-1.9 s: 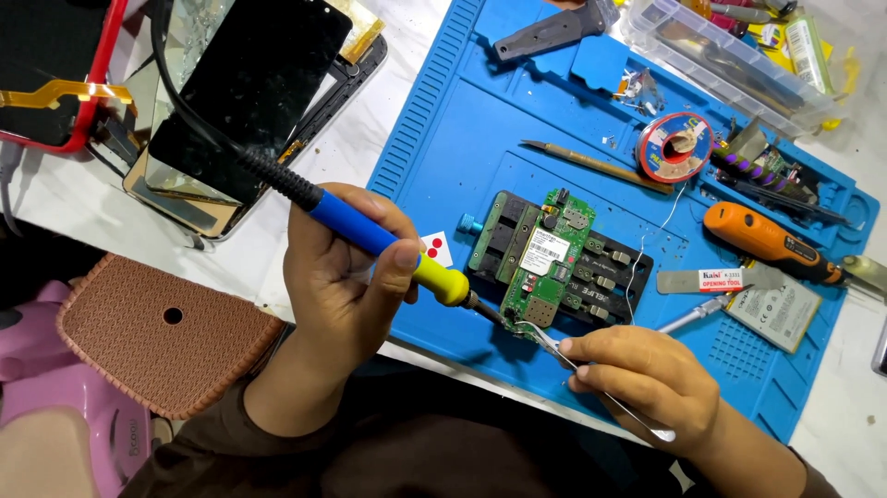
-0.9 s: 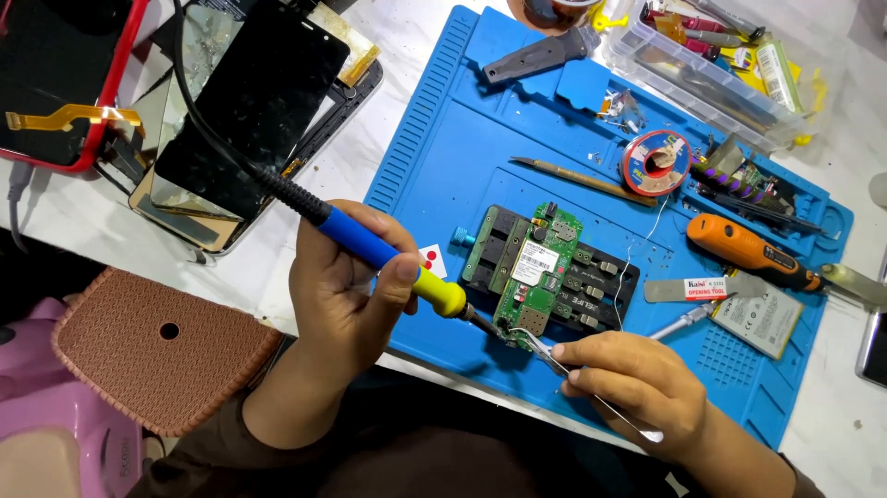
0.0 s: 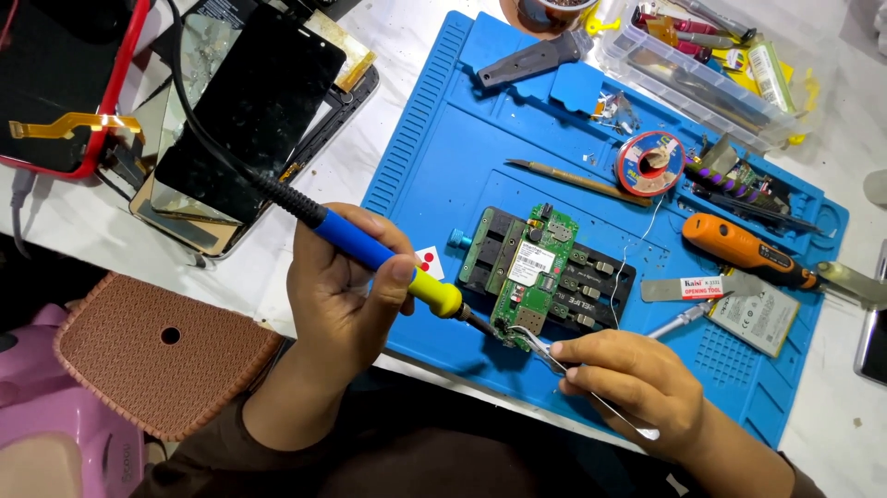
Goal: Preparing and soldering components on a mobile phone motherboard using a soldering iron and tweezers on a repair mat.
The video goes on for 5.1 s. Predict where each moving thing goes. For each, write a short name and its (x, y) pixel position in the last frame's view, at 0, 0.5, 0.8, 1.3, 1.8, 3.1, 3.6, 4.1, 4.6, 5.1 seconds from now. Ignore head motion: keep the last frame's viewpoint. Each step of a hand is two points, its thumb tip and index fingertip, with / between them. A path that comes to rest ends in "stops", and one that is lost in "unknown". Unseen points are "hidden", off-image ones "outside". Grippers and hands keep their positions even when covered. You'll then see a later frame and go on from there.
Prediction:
curved metal tweezers: (582, 383) (576, 391) (574, 392) (576, 390) (578, 390) (592, 393) (594, 394) (604, 387) (603, 386) (614, 379)
left hand: (405, 259)/(378, 235) (406, 261)/(379, 237) (402, 260)/(375, 235) (403, 261)/(375, 236) (406, 259)/(379, 234) (390, 263)/(373, 244) (393, 268)/(372, 246) (394, 267)/(372, 244) (386, 265)/(364, 242) (384, 264)/(362, 240)
right hand: (563, 388)/(571, 376) (560, 395)/(565, 381) (557, 394)/(564, 380) (558, 392)/(565, 376) (560, 392)/(568, 377) (570, 393)/(582, 386) (576, 389)/(585, 384) (587, 381)/(592, 380) (589, 380)/(593, 380) (605, 376)/(597, 380)

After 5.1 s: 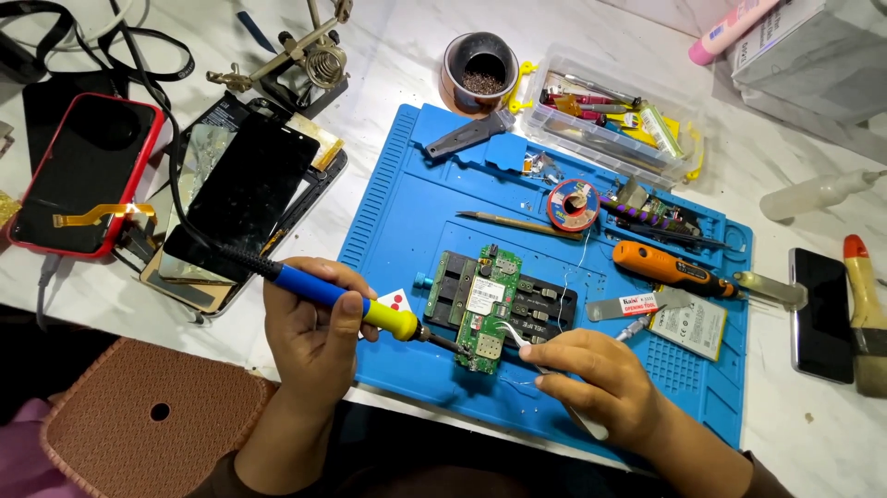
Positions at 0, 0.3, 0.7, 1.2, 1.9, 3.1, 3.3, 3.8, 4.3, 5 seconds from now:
curved metal tweezers: (554, 379) (553, 381) (552, 380) (551, 377) (553, 380) (537, 394) (538, 394) (540, 392) (539, 391) (525, 391)
left hand: (350, 294)/(333, 278) (353, 295)/(336, 279) (353, 295)/(338, 279) (355, 295)/(337, 277) (356, 296)/(338, 278) (356, 293)/(334, 276) (354, 296)/(335, 277) (364, 294)/(341, 276) (367, 295)/(345, 280) (370, 298)/(348, 281)
right hand: (548, 378)/(540, 381) (545, 381)/(540, 384) (546, 382)/(538, 384) (552, 383)/(538, 382) (554, 386)/(541, 382) (528, 399)/(528, 391) (533, 402)/(530, 394) (536, 396)/(533, 391) (539, 397)/(534, 391) (530, 396)/(520, 391)

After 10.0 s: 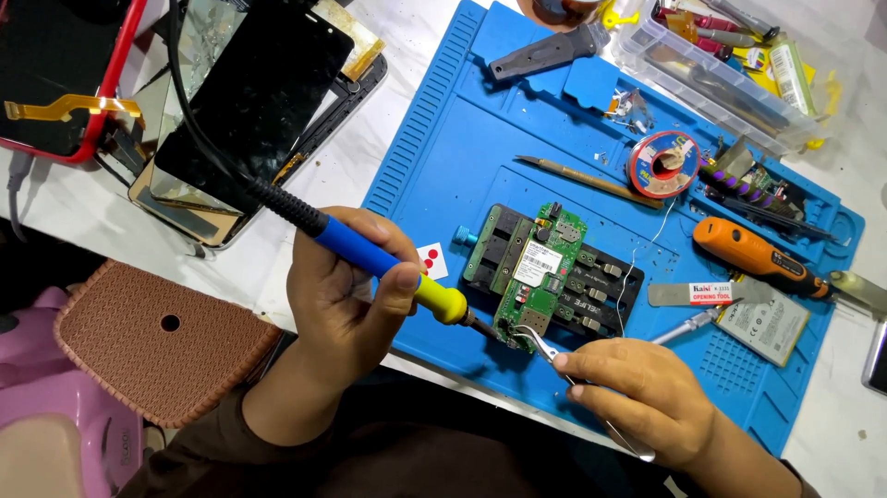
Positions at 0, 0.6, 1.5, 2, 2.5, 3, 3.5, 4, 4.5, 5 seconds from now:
right hand: (586, 399)/(576, 389) (587, 397)/(575, 388) (588, 400)/(575, 390) (589, 402)/(577, 391) (586, 403)/(575, 390) (591, 402)/(577, 391) (590, 402)/(576, 391) (588, 401)/(576, 390) (588, 405)/(579, 395) (567, 405)/(575, 400)

